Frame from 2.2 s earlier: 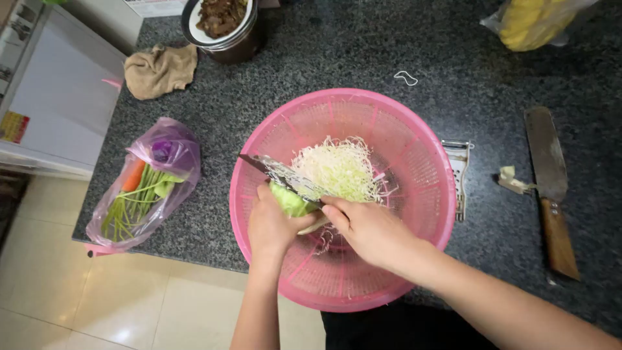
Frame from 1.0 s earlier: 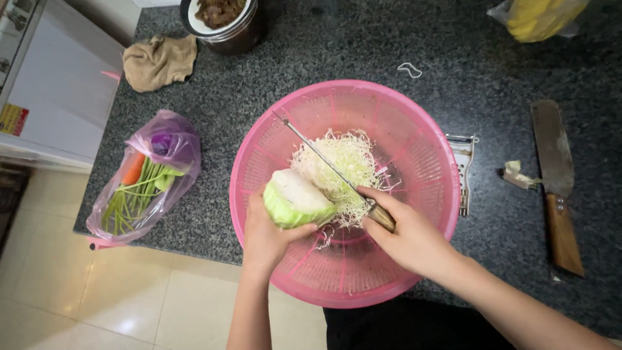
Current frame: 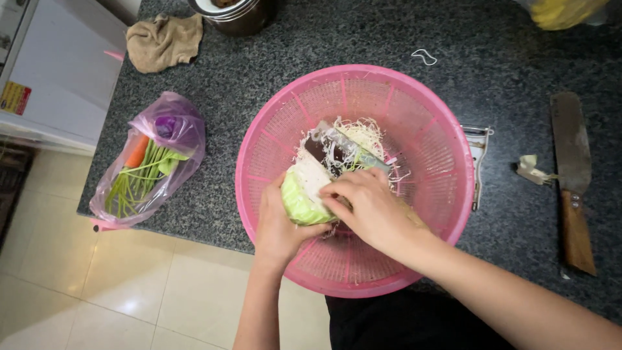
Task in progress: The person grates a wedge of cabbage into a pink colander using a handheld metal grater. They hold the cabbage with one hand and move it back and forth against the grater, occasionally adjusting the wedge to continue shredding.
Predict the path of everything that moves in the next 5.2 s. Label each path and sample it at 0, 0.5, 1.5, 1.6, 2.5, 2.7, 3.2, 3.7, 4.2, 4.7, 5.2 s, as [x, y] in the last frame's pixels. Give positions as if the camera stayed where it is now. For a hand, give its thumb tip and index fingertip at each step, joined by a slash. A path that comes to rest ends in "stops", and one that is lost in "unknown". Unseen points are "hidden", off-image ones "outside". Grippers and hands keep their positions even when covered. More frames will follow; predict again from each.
green cabbage wedge: [305, 194] [305, 195] [313, 197] [314, 196] [314, 195] [314, 193] [317, 190] [316, 185] [304, 189] [280, 202] [280, 202]
wooden-handled grater knife with metal guard: [352, 157] [352, 157] [352, 157] [352, 157] [352, 157] [352, 157] [352, 157] [363, 169] [365, 156] [358, 154] [357, 156]
left hand: [331, 233]/[284, 174] [328, 234]/[288, 173] [331, 235]/[287, 173] [333, 234]/[288, 172] [334, 230]/[288, 175] [335, 230]/[288, 174] [339, 223]/[289, 172] [342, 216]/[282, 170] [308, 220]/[284, 174] [380, 175]/[297, 123] [363, 158]/[310, 123]
right hand: [327, 202]/[323, 197] [320, 208]/[315, 205] [387, 160]/[389, 157] [396, 160]/[395, 158] [481, 97]/[483, 97] [535, 62]/[543, 78] [504, 128]/[504, 127] [384, 225]/[392, 171] [409, 222]/[406, 174] [403, 219]/[401, 174] [401, 219]/[400, 175]

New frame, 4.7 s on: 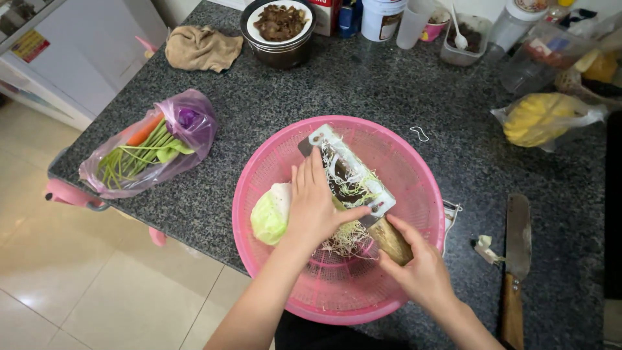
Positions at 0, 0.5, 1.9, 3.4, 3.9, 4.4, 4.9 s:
left hand: [372, 213]/[315, 149] [360, 195]/[326, 153] [324, 185]/[328, 163] [334, 159]/[338, 144] [379, 192]/[364, 171] [370, 184]/[362, 178] [362, 190]/[361, 191]

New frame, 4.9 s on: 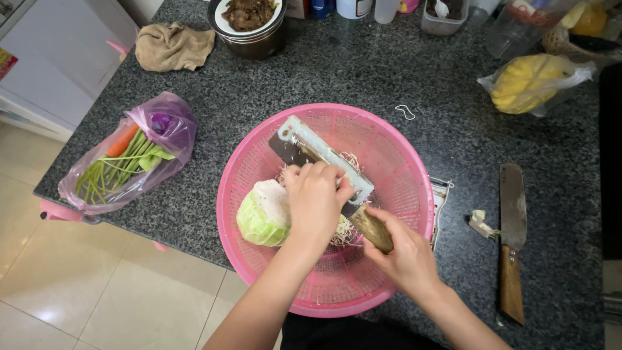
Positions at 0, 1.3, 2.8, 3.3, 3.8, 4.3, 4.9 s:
green cabbage wedge: [264, 213] [257, 212] [280, 219] [298, 207] [311, 206] [310, 205] [300, 216]
wooden-handled grater knife with metal guard: [340, 172] [345, 165] [304, 214] [307, 197] [313, 190] [307, 186] [318, 210]
left hand: [344, 181]/[342, 182] [317, 211]/[320, 204] [283, 223]/[279, 204] [319, 227]/[273, 186] [330, 232]/[286, 195] [325, 238]/[283, 187] [319, 237]/[278, 193]
right hand: [366, 244]/[368, 209] [370, 237]/[379, 197] [345, 264]/[334, 238] [345, 240]/[336, 223] [347, 228]/[334, 217] [341, 217]/[330, 213] [363, 256]/[349, 239]

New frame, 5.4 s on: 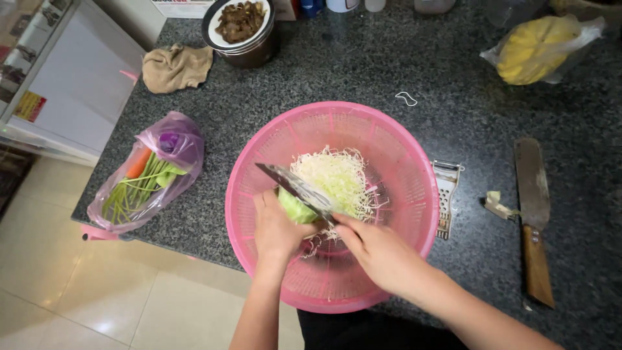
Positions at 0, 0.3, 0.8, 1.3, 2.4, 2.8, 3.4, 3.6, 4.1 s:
green cabbage wedge: [297, 205] [296, 204] [288, 207] [290, 209] [287, 208] [284, 209] [286, 214] [290, 208] [289, 209]
wooden-handled grater knife with metal guard: [301, 193] [300, 189] [303, 199] [302, 199] [298, 198] [290, 201] [294, 207] [293, 194] [287, 194]
right hand: [338, 230]/[332, 215] [333, 214]/[328, 210] [336, 229]/[332, 222] [347, 238]/[337, 222] [328, 229]/[326, 221] [335, 240]/[327, 225] [334, 246]/[327, 227] [328, 224]/[324, 213] [319, 216]/[318, 210]

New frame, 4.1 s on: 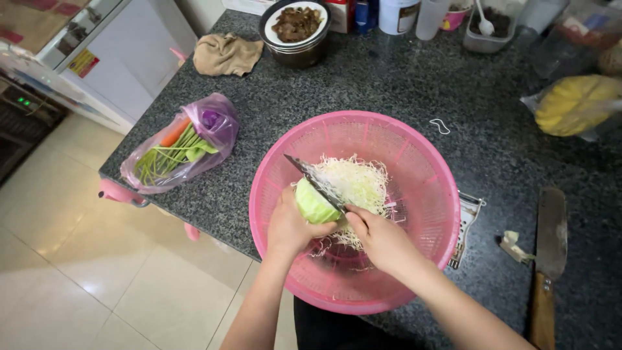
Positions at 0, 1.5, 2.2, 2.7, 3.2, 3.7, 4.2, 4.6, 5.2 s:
green cabbage wedge: [316, 201] [316, 200] [300, 177] [297, 181] [304, 209] [315, 198] [310, 170] [310, 177] [299, 176]
wooden-handled grater knife with metal guard: [319, 186] [410, 173] [379, 161] [365, 165] [358, 158] [373, 125] [316, 162] [316, 159] [307, 169]
left hand: [338, 232]/[298, 191] [316, 208]/[281, 184] [251, 164]/[312, 160] [256, 142]/[315, 155] [283, 168]/[327, 188] [282, 171]/[316, 177] [287, 146]/[317, 145] [293, 156]/[314, 152] [279, 158]/[304, 152]
right hand: [347, 212]/[344, 208] [403, 228]/[410, 226] [374, 228]/[390, 197] [344, 200]/[352, 209] [341, 195]/[363, 175] [359, 187]/[375, 163] [339, 225]/[341, 202] [334, 212]/[337, 195] [323, 224]/[327, 206]

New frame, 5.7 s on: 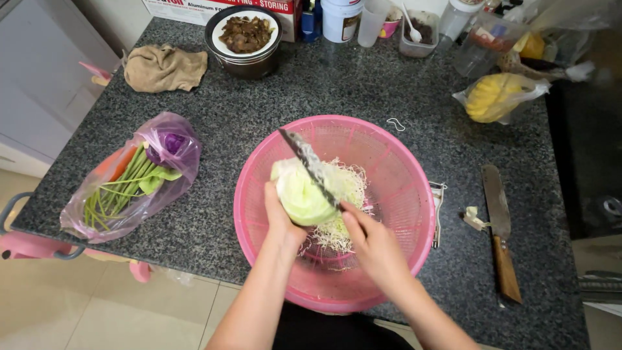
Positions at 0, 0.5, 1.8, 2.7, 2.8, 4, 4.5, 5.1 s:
green cabbage wedge: [304, 192] [292, 189] [302, 192] [296, 193] [305, 191] [298, 195] [285, 191] [306, 191]
wooden-handled grater knife with metal guard: [312, 170] [314, 192] [316, 174] [317, 190] [328, 173] [316, 178] [307, 200] [336, 163]
left hand: [276, 180]/[304, 170] [266, 174]/[299, 162] [279, 179]/[305, 168] [278, 178]/[300, 168] [281, 178]/[304, 172] [274, 182]/[298, 175] [252, 186]/[294, 175] [273, 179]/[302, 173]
right hand: [345, 218]/[339, 203] [352, 249]/[346, 226] [348, 220]/[343, 205] [349, 236]/[345, 216] [355, 215]/[350, 206] [349, 222]/[343, 210] [344, 255]/[339, 233] [362, 203]/[358, 196]

